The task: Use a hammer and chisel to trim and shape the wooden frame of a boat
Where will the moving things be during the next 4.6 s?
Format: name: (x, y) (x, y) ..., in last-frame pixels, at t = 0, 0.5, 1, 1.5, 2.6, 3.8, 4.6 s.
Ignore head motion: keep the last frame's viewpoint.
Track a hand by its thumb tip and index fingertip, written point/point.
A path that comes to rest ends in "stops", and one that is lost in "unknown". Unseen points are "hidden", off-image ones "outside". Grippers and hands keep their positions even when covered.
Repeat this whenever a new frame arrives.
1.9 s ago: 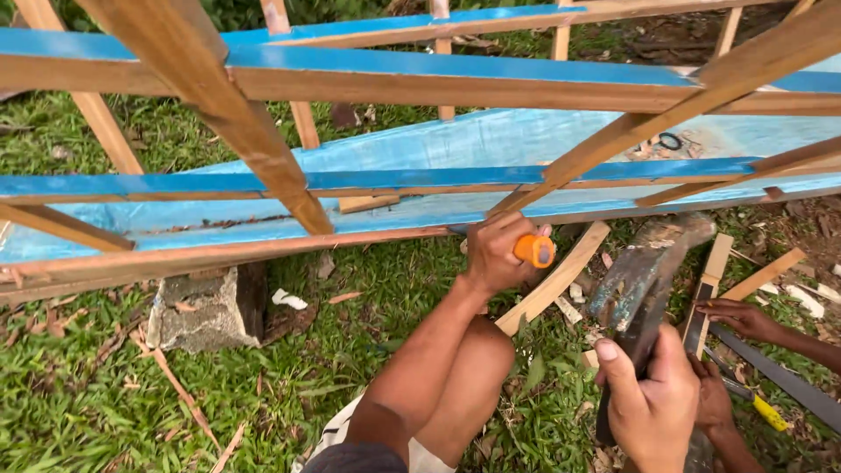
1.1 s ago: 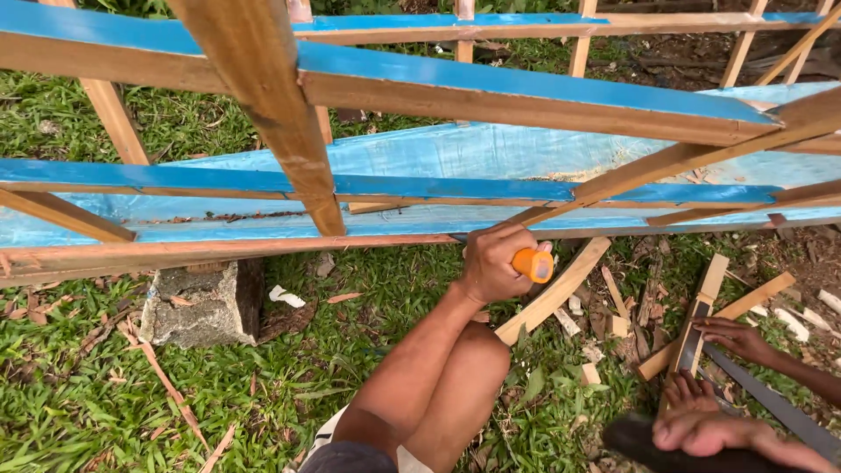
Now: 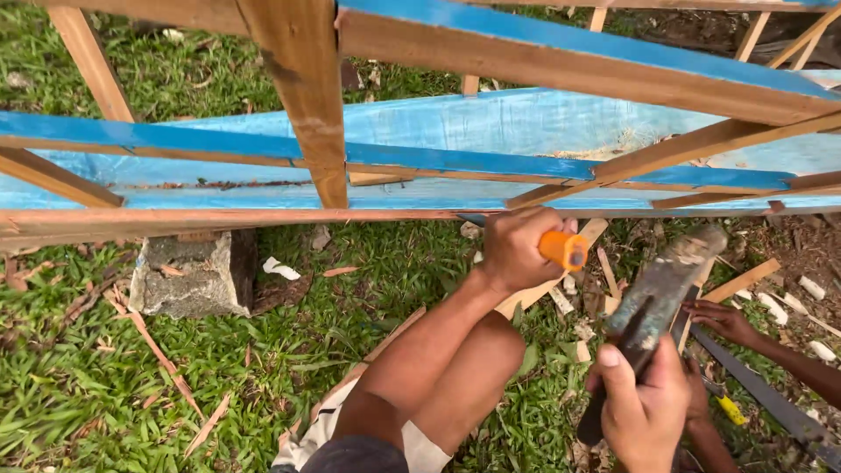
chisel with orange handle: (526, 236) (494, 239) (497, 226) (492, 269) (483, 205) (557, 241) (561, 244)
claw hammer with black handle: (641, 335) (546, 312) (544, 301) (556, 297) (718, 362) (711, 371) (700, 411)
left hand: (576, 231)/(557, 243) (548, 232)/(529, 250) (540, 235)/(536, 227) (520, 270)/(513, 264) (514, 217)/(508, 213) (603, 241)/(576, 250) (608, 244)/(585, 251)
right hand: (608, 346)/(614, 354) (523, 334)/(563, 331) (522, 329)/(557, 324) (534, 321)/(567, 321) (703, 369)/(687, 355) (675, 381)/(663, 361) (671, 400)/(674, 385)

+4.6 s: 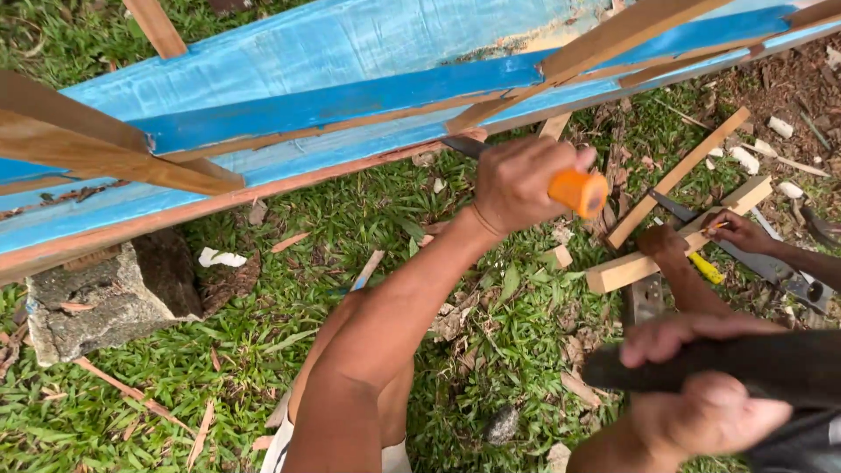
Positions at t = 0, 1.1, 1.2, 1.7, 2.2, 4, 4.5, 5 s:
chisel with orange handle: (532, 173) (507, 173) (516, 180) (490, 161) (476, 203) (462, 188) (442, 181) (433, 187)
claw hammer with black handle: (736, 368) (689, 305) (728, 335) (591, 244) (570, 254) (612, 264) (533, 245) (523, 259)
left hand: (591, 162)/(563, 176) (569, 176)/(534, 176) (572, 166)/(547, 180) (544, 146)/(522, 162) (537, 201)/(518, 214) (521, 178)/(494, 190) (504, 178)/(480, 189) (496, 185)/(480, 201)
right hand: (702, 368)/(695, 331) (655, 301)/(642, 304) (693, 335)/(670, 328) (560, 268)/(578, 277) (540, 275)/(574, 284) (576, 282)/(594, 292) (504, 279)/(540, 269) (492, 288)/(529, 288)

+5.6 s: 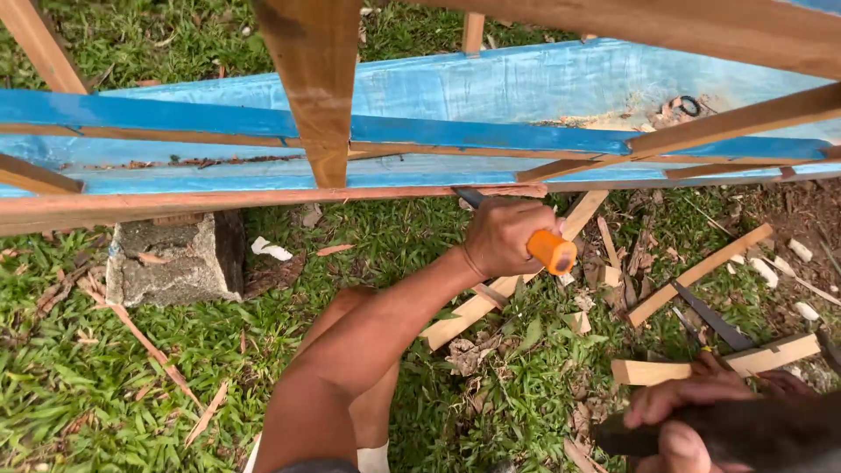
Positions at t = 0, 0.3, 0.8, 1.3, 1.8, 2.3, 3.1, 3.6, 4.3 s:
chisel with orange handle: (518, 230) (507, 220) (493, 231) (561, 298) (545, 265) (536, 263) (540, 260) (563, 268) (573, 265)
claw hammer with black handle: (736, 434) (569, 294) (545, 315) (760, 409) (635, 382) (524, 341) (567, 348) (573, 357) (599, 457)
left hand: (565, 238)/(551, 237) (561, 233)/(540, 241) (543, 250)/(530, 244) (579, 329)/(584, 326) (557, 308)/(554, 305) (543, 306)/(542, 302) (562, 299)/(550, 284) (589, 302)/(565, 297) (598, 304)/(580, 296)
right hand: (672, 422)/(656, 410) (545, 321)/(579, 325) (536, 334)/(568, 320) (727, 396)/(702, 389) (619, 373)/(612, 375) (498, 343)/(516, 334) (537, 337)/(555, 347) (545, 344)/(563, 349) (566, 367)/(572, 380)

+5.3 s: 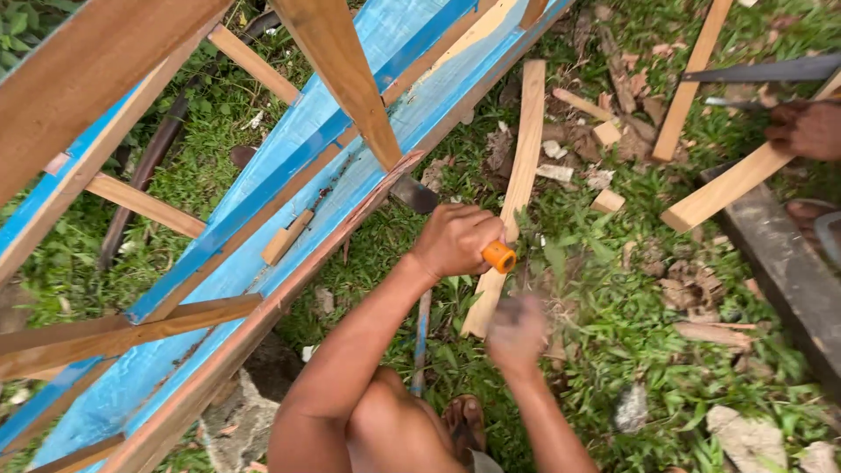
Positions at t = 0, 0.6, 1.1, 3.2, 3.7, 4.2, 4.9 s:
chisel with orange handle: (455, 225) (445, 231) (439, 202) (425, 250) (420, 254) (507, 189) (452, 135)
claw hammer with black handle: (523, 305) (625, 329) (539, 290) (609, 379) (492, 332) (596, 276) (664, 222)
left hand: (505, 245)/(493, 239) (485, 240)/(484, 246) (491, 213)/(469, 208) (465, 262)/(458, 261) (462, 268)/(456, 264) (538, 189)/(558, 158) (486, 100)/(467, 95)
right hand: (534, 321)/(536, 310) (560, 304)/(578, 296) (517, 301)/(523, 294) (558, 323)/(581, 337) (474, 325)/(479, 321) (546, 278)/(552, 274) (563, 226)/(580, 191)

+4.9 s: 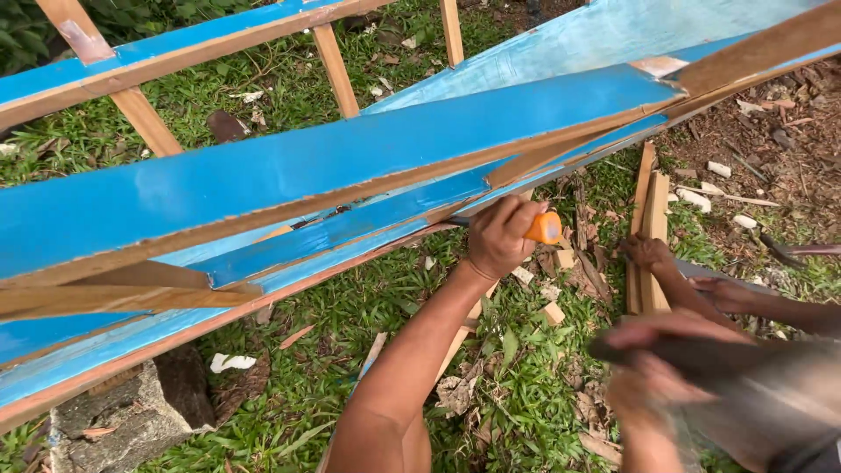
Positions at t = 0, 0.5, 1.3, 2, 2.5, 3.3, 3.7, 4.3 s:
chisel with orange handle: (510, 225) (514, 253) (496, 250) (472, 266) (462, 274) (426, 285) (466, 295) (512, 241)
claw hammer with black handle: (703, 368) (644, 306) (594, 299) (570, 309) (536, 300) (585, 358) (596, 312) (723, 407)
left hand: (546, 211)/(540, 203) (562, 247)/(544, 259) (535, 234)/(517, 252) (518, 263)/(506, 275) (500, 267)/(493, 276) (464, 267)/(444, 286) (512, 304)/(500, 302) (545, 235)/(533, 242)
right hand: (629, 344)/(629, 318) (611, 318)/(623, 323) (569, 320)/(579, 324) (544, 326)/(566, 336) (517, 334)/(548, 335) (547, 359)/(555, 351) (566, 344)/(589, 351) (716, 426)/(690, 395)

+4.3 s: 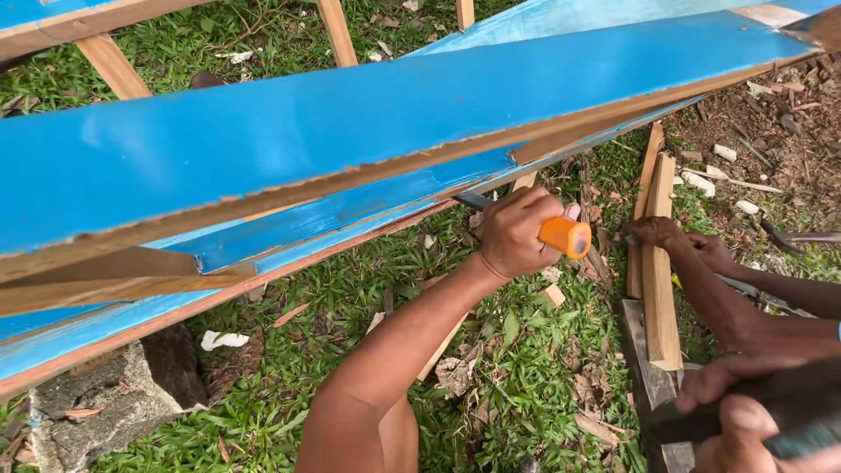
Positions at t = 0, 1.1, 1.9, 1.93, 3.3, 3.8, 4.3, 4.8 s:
chisel with orange handle: (528, 222) (543, 267) (514, 261) (514, 260) (489, 279) (489, 266) (504, 275) (500, 266)
claw hammer with black handle: (756, 407) (637, 288) (640, 348) (641, 348) (514, 351) (555, 348) (563, 392) (506, 348)
left hand: (564, 217)/(551, 224) (571, 272)/(561, 252) (541, 285)/(543, 291) (542, 283)/(543, 289) (530, 301)/(510, 299) (508, 291)/(511, 285) (533, 299)/(530, 294) (531, 293)/(524, 291)
right hand: (748, 428)/(717, 392) (597, 304)/(622, 315) (605, 361)/(610, 368) (605, 361)/(610, 369) (499, 357)/(513, 359) (522, 338)/(529, 355) (526, 349)/(540, 359) (504, 348)/(506, 349)

